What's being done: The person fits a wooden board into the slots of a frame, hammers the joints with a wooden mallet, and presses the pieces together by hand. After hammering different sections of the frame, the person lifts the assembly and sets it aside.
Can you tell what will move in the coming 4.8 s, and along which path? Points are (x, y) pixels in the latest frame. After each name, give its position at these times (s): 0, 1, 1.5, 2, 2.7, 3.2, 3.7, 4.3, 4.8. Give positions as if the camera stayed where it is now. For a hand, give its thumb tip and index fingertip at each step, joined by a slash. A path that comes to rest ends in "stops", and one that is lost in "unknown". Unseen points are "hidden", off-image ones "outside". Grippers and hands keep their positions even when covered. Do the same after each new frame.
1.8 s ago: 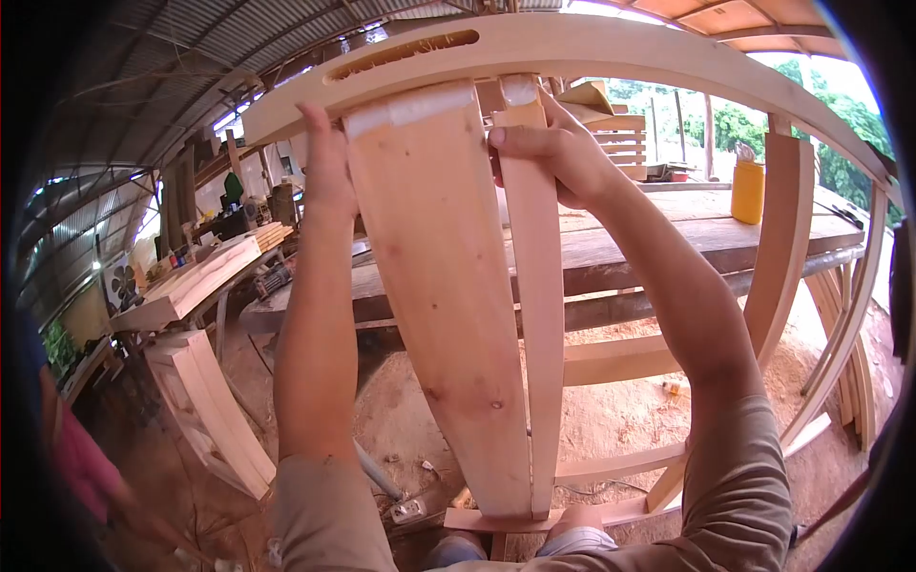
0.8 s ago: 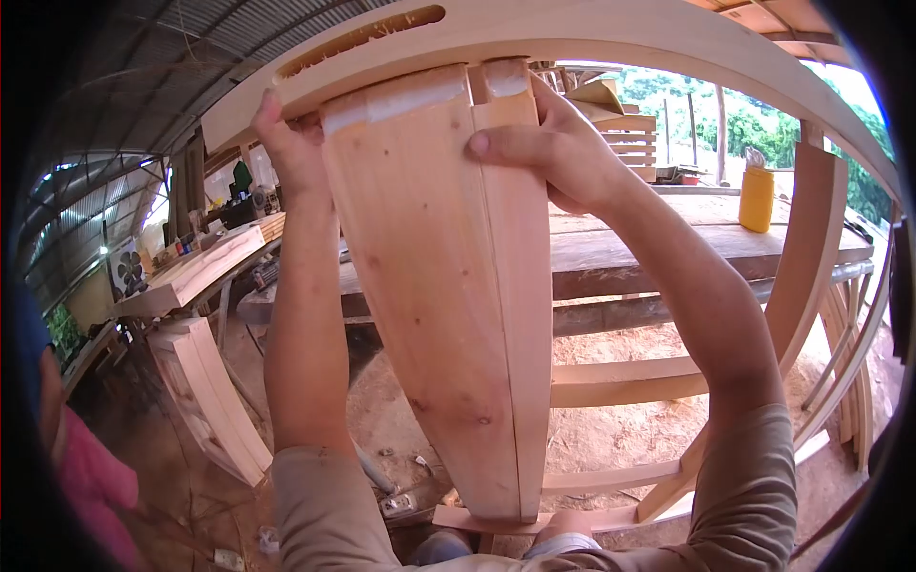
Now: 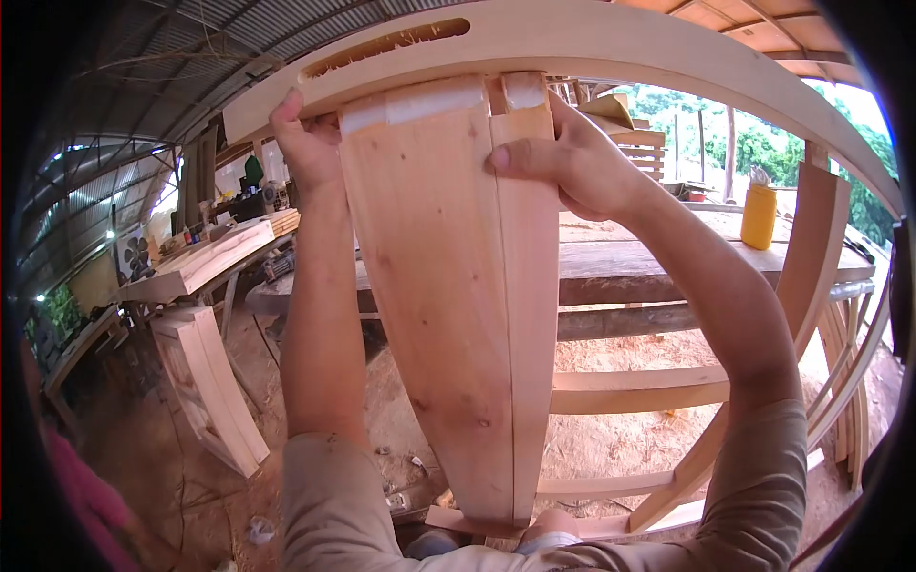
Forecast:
wooden frame with slotted rails: (633, 390) (627, 387) (633, 387) (635, 395) (605, 420) (632, 401) stops
wide knotty wooden board: (439, 286) (433, 276) (436, 270) (429, 275) (431, 312) (439, 310) (433, 292) stops
left hand: (290, 87)/(312, 69) (279, 92)/(298, 75) (275, 93)/(291, 77) (271, 96)/(293, 74) (281, 99)/(306, 83) (294, 52)/(334, 55) (295, 58)/(317, 60) (297, 65)/(330, 64) (291, 63)/(331, 62)
right hand: (499, 156)/(486, 90) (499, 158)/(483, 96) (500, 169)/(487, 101) (504, 174)/(478, 121) (522, 156)/(483, 145) (509, 155)/(483, 141) (517, 162)/(479, 148) (518, 170)/(484, 154) (515, 170)/(480, 156)

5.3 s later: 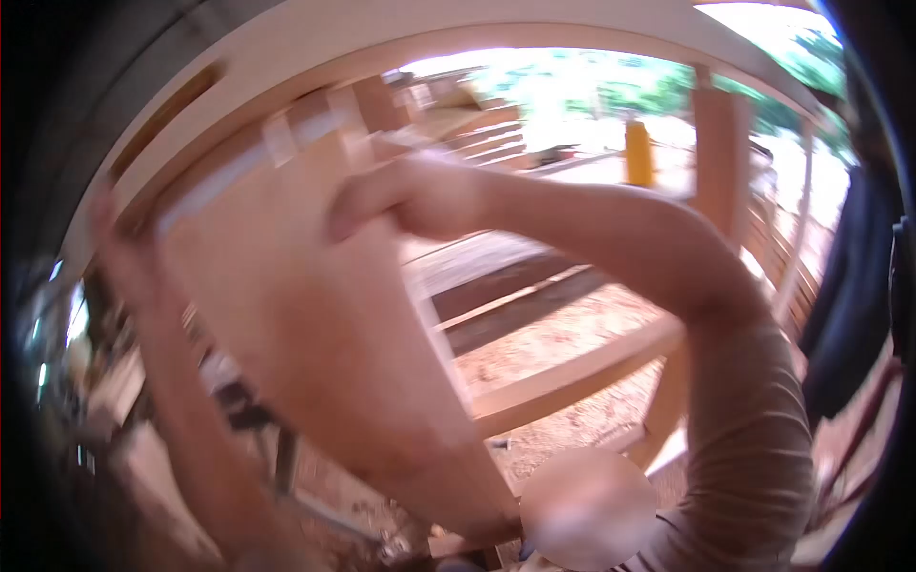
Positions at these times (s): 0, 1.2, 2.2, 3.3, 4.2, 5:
wooden frame with slotted rails: (572, 379) (571, 401) (559, 395) (553, 410) (522, 396) (519, 383)
wide knotty wooden board: (308, 336) (306, 359) (317, 373) (296, 360) (292, 345) (293, 331)
left hand: (101, 194)/(120, 169) (115, 176)/(160, 158) (127, 179)/(155, 163) (99, 180)/(134, 160) (94, 203)/(117, 169) (108, 195)/(128, 179)
right hand: (366, 222)/(345, 231) (328, 218)/(296, 196) (325, 235)/(324, 206) (347, 250)/(297, 229) (351, 245)/(304, 230) (369, 246)/(311, 212)

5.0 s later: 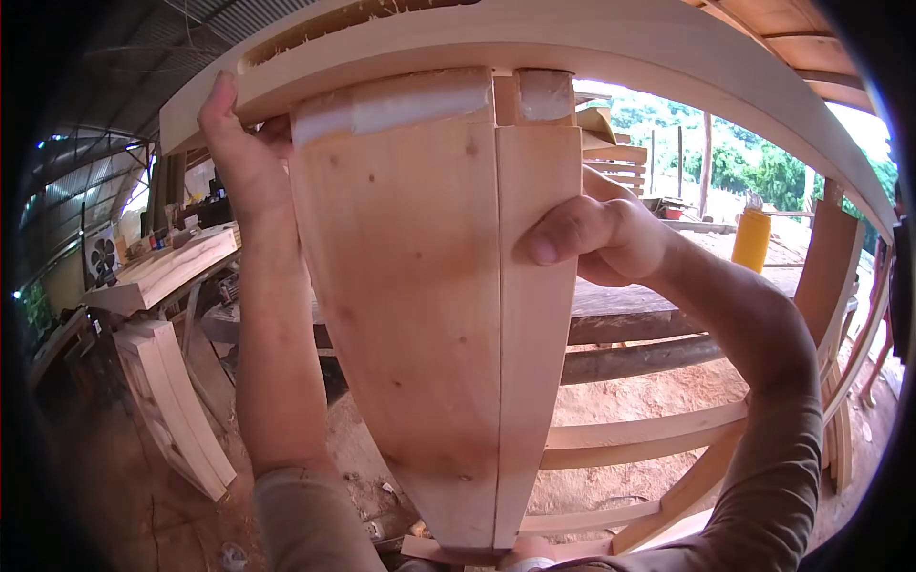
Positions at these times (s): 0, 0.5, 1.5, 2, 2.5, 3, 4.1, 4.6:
wooden frame with slotted rails: (644, 438) (640, 471) (644, 476) (650, 478) (666, 490) (662, 492) (655, 488) (653, 494)
wide knotty wooden board: (415, 307) (406, 327) (410, 337) (405, 339) (419, 348) (412, 354) stops
left hand: (231, 72)/(256, 70) (215, 76)/(248, 73) (202, 84)/(240, 70) (193, 82)/(230, 67) (196, 76)/(226, 61) (200, 80)/(239, 69) (209, 88)/(257, 74) (201, 86)/(252, 71)
right hand: (551, 250)/(479, 186) (548, 255)/(474, 192) (558, 258)/(478, 188) (567, 270)/(487, 181) (586, 277)/(501, 199) (586, 269)/(501, 195) (582, 264)/(498, 198) (579, 264)/(498, 193)

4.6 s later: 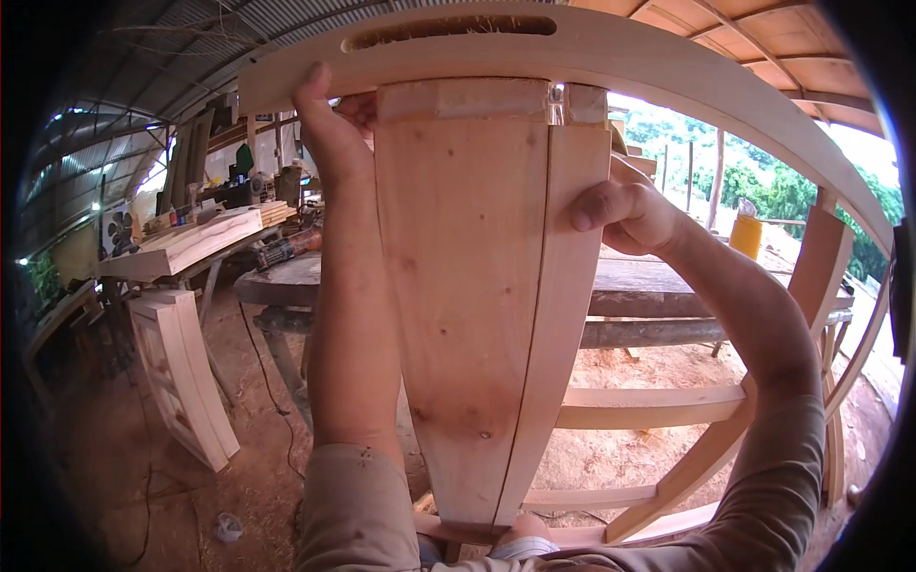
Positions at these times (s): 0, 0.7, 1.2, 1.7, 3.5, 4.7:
wooden frame with slotted rails: (648, 406) (645, 400) (658, 416) (646, 421) (649, 383) (616, 386)
wide knotty wooden board: (465, 286) (470, 286) (469, 317) (467, 330) (464, 349) (464, 349)
dark wooden club mallet: hidden hidden hidden (720, 26) hidden (683, 373)
left hand: (314, 64)/(342, 61) (323, 77)/(343, 71) (231, 75)/(273, 70) (352, 209)/(436, 215) (279, 36)/(321, 68) (293, 50)/(325, 72)
right hand: (586, 220)/(532, 174) (584, 213)/(538, 169) (576, 209)/(565, 208) (569, 201)/(579, 224) unknown

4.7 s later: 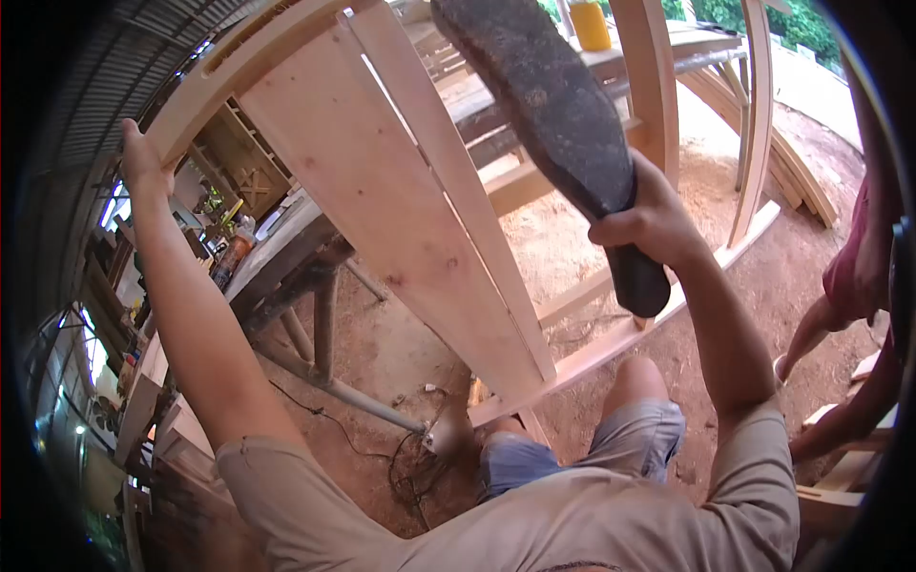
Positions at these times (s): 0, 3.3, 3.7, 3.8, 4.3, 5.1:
wooden frame with slotted rails: (537, 179) hidden (573, 151) (569, 160) stops
dark wooden club mallet: (565, 122) hidden (687, 148) (706, 112) (795, 107) (741, 116)

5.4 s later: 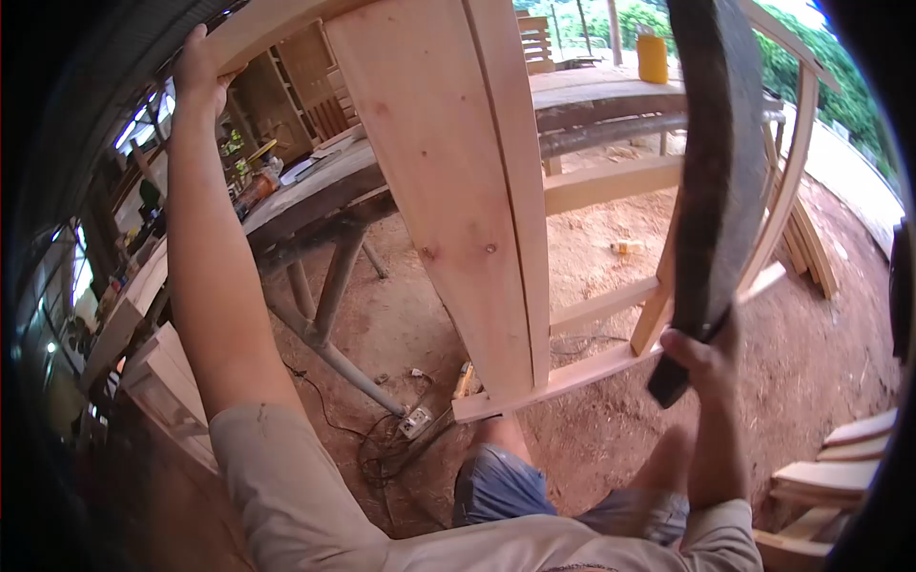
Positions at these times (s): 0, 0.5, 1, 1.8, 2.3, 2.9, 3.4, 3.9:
wooden frame with slotted rails: (615, 182) (621, 187) (625, 186) (617, 182) (629, 179) (661, 151) (702, 82) (696, 67)
dark wooden club mallet: (716, 186) (344, 378) (362, 308) (446, 366) (614, 414) (784, 307) hidden outside
left hand: (205, 23)/(225, 26) (209, 20)/(217, 36) (204, 20)/(221, 34) (201, 27)/(220, 31) outside outside outside outside
right hand: (671, 333)/(695, 282) (401, 486)/(392, 442) (364, 409)/(367, 381) (493, 467)/(478, 425) (620, 438)/(612, 444) (785, 334)/(776, 341) unknown

